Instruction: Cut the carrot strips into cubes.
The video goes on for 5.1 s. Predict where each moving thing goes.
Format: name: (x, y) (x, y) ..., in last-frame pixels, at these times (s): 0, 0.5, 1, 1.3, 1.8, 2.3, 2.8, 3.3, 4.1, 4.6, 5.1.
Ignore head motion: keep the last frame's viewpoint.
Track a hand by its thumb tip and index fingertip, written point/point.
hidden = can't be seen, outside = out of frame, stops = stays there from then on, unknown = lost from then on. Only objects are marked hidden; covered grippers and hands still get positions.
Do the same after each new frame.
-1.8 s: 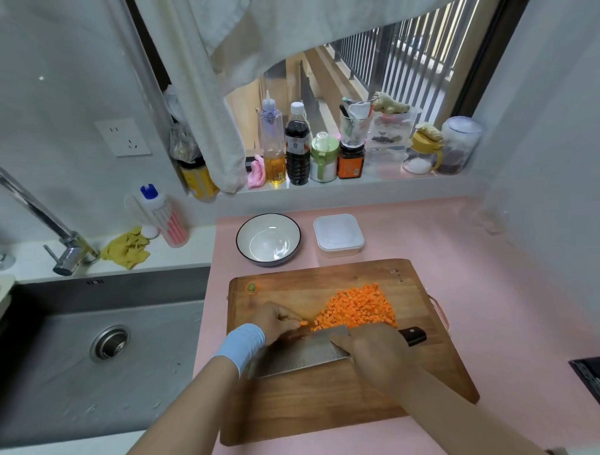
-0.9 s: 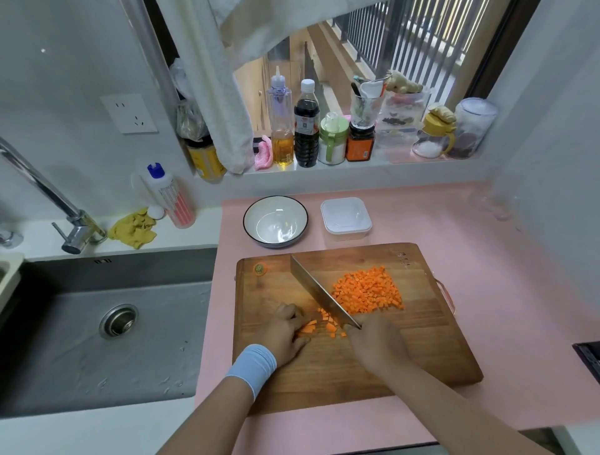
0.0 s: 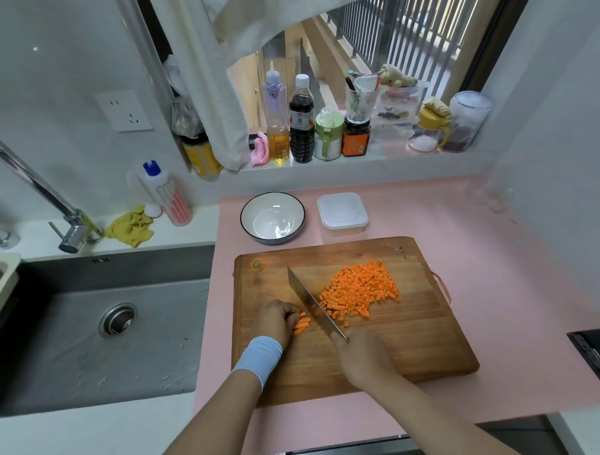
steel cleaver with dark handle: (314, 303) (308, 308) (302, 309) (299, 310) (294, 311) (299, 312) (293, 318) (286, 305) (286, 319) (282, 306) (329, 277)
carrot strips: (302, 323) (299, 324) (295, 327) (293, 328) (296, 326) (296, 326) (293, 329) (291, 334) (291, 334) hidden hidden
left hand: (297, 311)/(300, 316) (297, 335)/(297, 313) (298, 334)/(292, 318) (276, 334)/(283, 328) (294, 335)/(293, 339) (294, 335)/(293, 337) (294, 334)/(293, 337) (293, 338)/(291, 331) (288, 336)/(289, 340) (289, 335)/(291, 338) (328, 311)/(330, 311)
right hand: (333, 330)/(343, 357) (329, 337)/(337, 362) (323, 336)/(330, 361) (320, 337)/(324, 360) (318, 338)/(325, 364) (322, 343)/(329, 368) (319, 346)/(322, 368) (308, 335)/(310, 351) (314, 349)/(319, 371) (305, 328)/(310, 347) (355, 300)/(362, 320)

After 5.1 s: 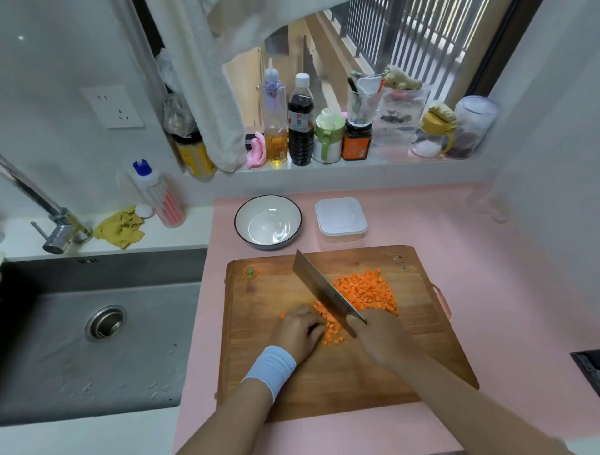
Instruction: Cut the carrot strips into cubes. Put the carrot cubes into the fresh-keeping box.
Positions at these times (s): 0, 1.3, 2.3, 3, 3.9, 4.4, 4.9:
steel cleaver with dark handle: (324, 290) (344, 285) (389, 283) (407, 279) (377, 293) stops
pile of diced carrot: (361, 296) (346, 306) (368, 308) (355, 315) (351, 314) (345, 309) (345, 309)
left hand: (322, 325)/(324, 324) (287, 254)/(299, 246) (375, 288)/(377, 275) (379, 287)/(378, 286) (366, 269)/(363, 263) (335, 227)/(334, 209) (341, 234)/(333, 209)
right hand: (351, 316)/(357, 338) (393, 299)/(385, 301) (415, 297)/(414, 292) (440, 290)/(434, 295) (396, 280)/(394, 276) (360, 237)/(346, 210) (358, 234)/(352, 227)

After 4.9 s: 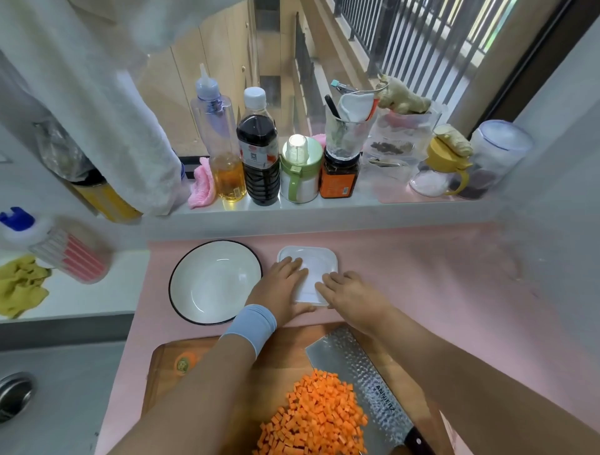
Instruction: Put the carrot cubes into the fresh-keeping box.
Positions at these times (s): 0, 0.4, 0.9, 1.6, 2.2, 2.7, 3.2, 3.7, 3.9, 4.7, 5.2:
steel cleaver with dark handle: (361, 387) (361, 387) (361, 387) (361, 387) (360, 387) (366, 408) (360, 333) (344, 301) (340, 306) (348, 304) (399, 367)
pile of diced carrot: (315, 417) (315, 417) (315, 417) (315, 417) (333, 424) (326, 435) (315, 454) (307, 435) (308, 432) (308, 441) (296, 434)
white plastic lid: (308, 272) (309, 266) (368, 264) (371, 288) stops
clear plastic food box: (308, 282) (307, 280) (312, 280) (309, 292) (301, 294) stops
left hand: (314, 303)/(305, 263) (307, 292)/(301, 257) (316, 303)/(315, 302) (321, 322)/(321, 310) (351, 423)/(340, 365) (379, 438)/(365, 378) (379, 386)/(364, 315) (346, 303)/(346, 282) (324, 287)/(329, 285) (292, 296)/(297, 288) outside/(365, 438)
right hand: (336, 302)/(329, 290) (337, 290)/(325, 282) (399, 320)/(382, 294) (368, 325)/(360, 321) outside/(399, 411) outside (393, 396)/(390, 395) (370, 336)/(375, 342) (369, 338)/(374, 343) (390, 348)/(388, 344) (433, 448)/(437, 427)

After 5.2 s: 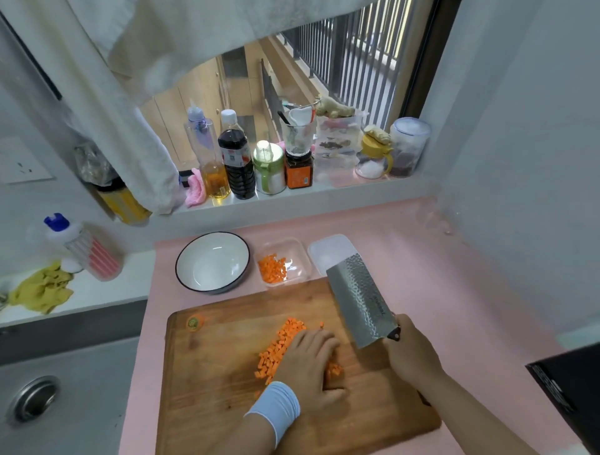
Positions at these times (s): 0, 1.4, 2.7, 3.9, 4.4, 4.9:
steel cleaver with dark handle: (361, 300) (324, 297) (309, 248) (341, 338) (316, 345) (312, 297)
pile of diced carrot: (286, 352) (300, 355) (285, 359) (303, 359) (298, 364) (302, 313)
left hand: (347, 395)/(338, 346) (329, 305)/(313, 272) (284, 258)/(286, 251) (317, 366)/(300, 316) (325, 366)/(298, 315) (321, 305)/(299, 267)
right hand: (384, 337)/(386, 325) (339, 333)/(331, 323) (326, 273)/(327, 271) (363, 378)/(365, 374) (332, 386)/(334, 375) (328, 328)/(325, 325)

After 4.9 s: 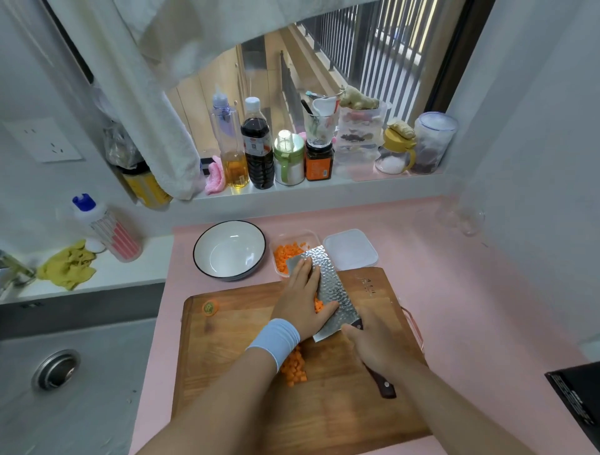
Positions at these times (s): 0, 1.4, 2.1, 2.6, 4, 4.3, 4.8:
steel cleaver with dark handle: (328, 291) (325, 247) (334, 301) (328, 339) (325, 238) (327, 240) (331, 251)
pile of diced carrot: (317, 306) (303, 262) (295, 256) stops
left hand: (337, 299)/(315, 260) (301, 247)/(302, 244) (305, 380)/(294, 317) (305, 364)/(279, 320) (318, 237)/(319, 224) (301, 248)/(304, 232) (278, 274)/(283, 269)
right hand: (342, 323)/(340, 319) (341, 266)/(345, 266) (355, 334)/(358, 333) (344, 380)/(351, 376) (329, 260)/(335, 263) (338, 261)/(344, 265) (344, 280)/(349, 285)

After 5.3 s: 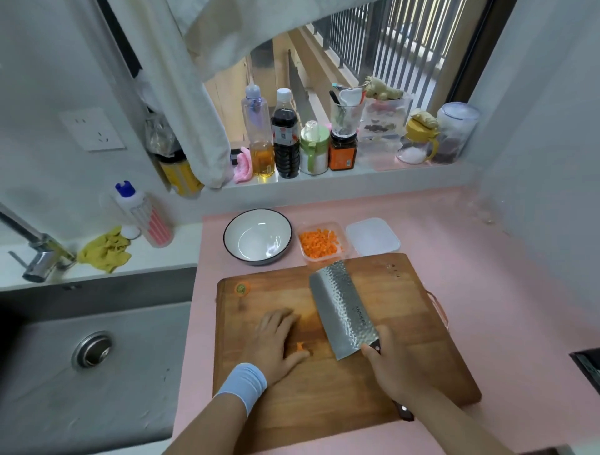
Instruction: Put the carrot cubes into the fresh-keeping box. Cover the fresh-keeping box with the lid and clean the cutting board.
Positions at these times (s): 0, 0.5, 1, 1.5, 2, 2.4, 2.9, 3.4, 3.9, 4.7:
steel cleaver with dark handle: (342, 310) (311, 322) (344, 244) (363, 216) (326, 274) (331, 296) (320, 300) stops
white plastic lid: (372, 236) (372, 236) (372, 236) (372, 236) (372, 236) (372, 236) (370, 232) (373, 234) (343, 203) (318, 239)
clear plastic food box: (322, 242) (322, 242) (322, 242) (322, 242) (322, 242) (322, 242) (332, 236) (334, 233) (321, 237) (321, 237)
left hand: (308, 351)/(297, 316) (314, 356)/(293, 325) (344, 270)/(332, 240) (314, 222)/(316, 216) (300, 246)/(301, 247) (322, 299)/(322, 300) (341, 249)/(331, 218) (340, 253)/(336, 211) (326, 200)/(326, 195) (306, 227)/(303, 213)
right hand: (364, 341)/(367, 340) (322, 359)/(334, 358) (350, 272)/(356, 275) (378, 241)/(385, 240) (378, 281)/(346, 267) (382, 302)/(340, 292) (369, 242)/(362, 228) (359, 247)/(360, 226) (346, 215)/(335, 205) (329, 262)/(313, 214)

